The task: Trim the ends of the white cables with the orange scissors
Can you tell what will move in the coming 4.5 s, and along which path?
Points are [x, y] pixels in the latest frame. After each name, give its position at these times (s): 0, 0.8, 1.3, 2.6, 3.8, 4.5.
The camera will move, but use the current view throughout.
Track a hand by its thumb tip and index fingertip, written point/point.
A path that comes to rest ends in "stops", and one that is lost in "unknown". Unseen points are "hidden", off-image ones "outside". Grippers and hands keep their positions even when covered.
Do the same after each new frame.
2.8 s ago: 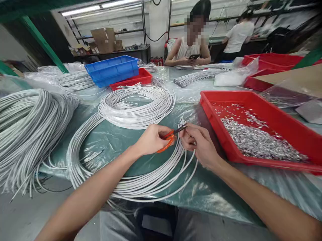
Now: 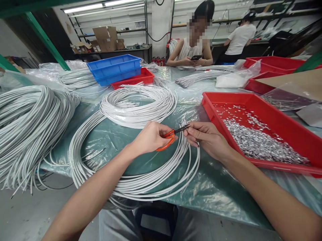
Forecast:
single white cable: [197, 155] [194, 154] [195, 154] [191, 156] [190, 156] [193, 155]
left hand: [179, 140]/[167, 143] [176, 137]/[163, 140] [174, 139]/[165, 143] [186, 137]/[180, 132] [171, 135]/[170, 138] [170, 138]/[170, 141]
right hand: [187, 128]/[185, 135] [183, 127]/[188, 132] [185, 129]/[185, 137] [178, 133]/[180, 136] [183, 126]/[182, 130] [182, 127]/[185, 134]

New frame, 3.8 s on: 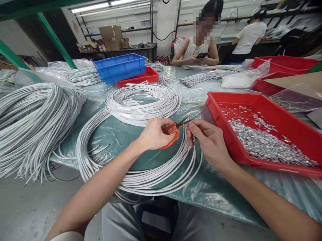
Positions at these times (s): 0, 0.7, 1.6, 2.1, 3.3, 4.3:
left hand: [175, 133]/[174, 136] [174, 135]/[173, 139] [175, 134]/[170, 140] [178, 136]/[172, 140] [188, 139]/[173, 142] [185, 134]/[183, 130]
right hand: [188, 124]/[186, 128] [187, 125]/[189, 132] [188, 125]/[186, 132] [188, 126]/[188, 128] [191, 123]/[191, 125] [182, 131]/[181, 136]

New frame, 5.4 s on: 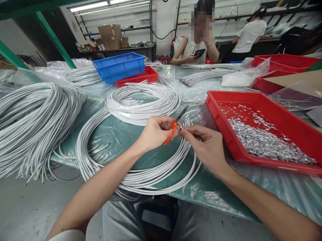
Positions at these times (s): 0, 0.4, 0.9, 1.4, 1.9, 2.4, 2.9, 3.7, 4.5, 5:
orange-handled scissors: [174, 126] [174, 126] [172, 126] [168, 125] [169, 127] [169, 126] [167, 127] [170, 126] [168, 128] [167, 127]
left hand: [185, 133]/[183, 130] [184, 132]/[182, 129] [186, 132]/[180, 129] [182, 129]/[181, 128] [179, 131]/[178, 130] [185, 130]/[180, 128] [183, 131]/[177, 131] [185, 129]/[178, 129] [175, 133]/[175, 133] [177, 132]/[172, 133]

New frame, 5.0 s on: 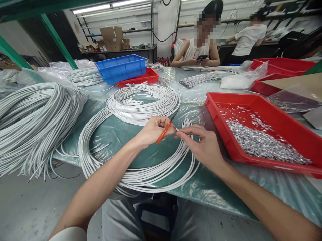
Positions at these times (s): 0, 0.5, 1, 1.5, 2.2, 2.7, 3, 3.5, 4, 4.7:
orange-handled scissors: [167, 127] [169, 126] [168, 125] [167, 125] [172, 126] [167, 121] [171, 132] stops
single white cable: [193, 159] [191, 159] [191, 159] [192, 159] [194, 160] [190, 156] [193, 152] stops
left hand: [176, 131]/[171, 133] [183, 129]/[176, 130] [184, 127]/[176, 129] [181, 128]/[175, 128] [184, 130]/[176, 133] [176, 123]/[172, 127] [176, 136]/[172, 140] [172, 136]/[168, 139] [172, 137]/[168, 140] [172, 137]/[167, 141]
right hand: [179, 132]/[177, 136] [179, 129]/[176, 135] [178, 129]/[174, 135] [178, 128]/[175, 136] [179, 128]/[180, 141] [179, 129]/[178, 138] [190, 121]/[188, 128] [187, 124]/[183, 129] [186, 126]/[183, 132] [184, 127]/[184, 135]

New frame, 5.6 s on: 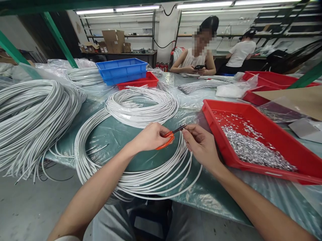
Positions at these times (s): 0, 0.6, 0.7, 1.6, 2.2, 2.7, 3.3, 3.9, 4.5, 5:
orange-handled scissors: [169, 137] [170, 137] [171, 138] [170, 136] [171, 136] [173, 136] [173, 131] stops
left hand: [170, 139]/[167, 145] [173, 141]/[171, 146] [174, 141]/[172, 147] [174, 138]/[169, 145] [173, 139]/[169, 145] [177, 140]/[167, 142] [183, 136]/[178, 136] [183, 138]/[182, 133] [183, 137]/[179, 135] [180, 136]/[176, 135]
right hand: [183, 130]/[183, 132] [185, 130]/[184, 132] [186, 129]/[185, 133] [183, 129]/[182, 132] [184, 129]/[184, 133] [189, 130]/[192, 138] [181, 132]/[185, 141] [178, 135]/[181, 139] [179, 133]/[181, 141] [177, 133]/[177, 136]

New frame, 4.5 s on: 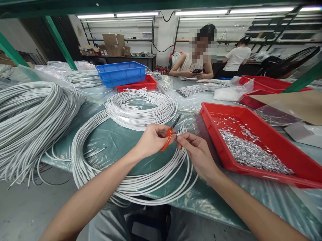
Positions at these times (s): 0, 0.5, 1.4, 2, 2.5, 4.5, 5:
orange-handled scissors: [170, 134] [169, 133] [168, 133] [166, 132] [161, 134] [162, 132] [162, 130]
single white cable: [189, 162] [187, 162] [186, 162] [186, 163] [195, 161] [189, 169] [189, 169]
left hand: [181, 140]/[177, 138] [178, 140]/[174, 138] [180, 138]/[176, 137] [170, 136]/[167, 138] [157, 138]/[154, 140] [160, 134]/[157, 137] [161, 134]/[157, 137]
right hand: [177, 136]/[179, 144] [175, 136]/[175, 139] [177, 136]/[175, 143] [177, 134]/[175, 141] [181, 135]/[184, 141] [182, 147]/[193, 154] [184, 150]/[194, 152]

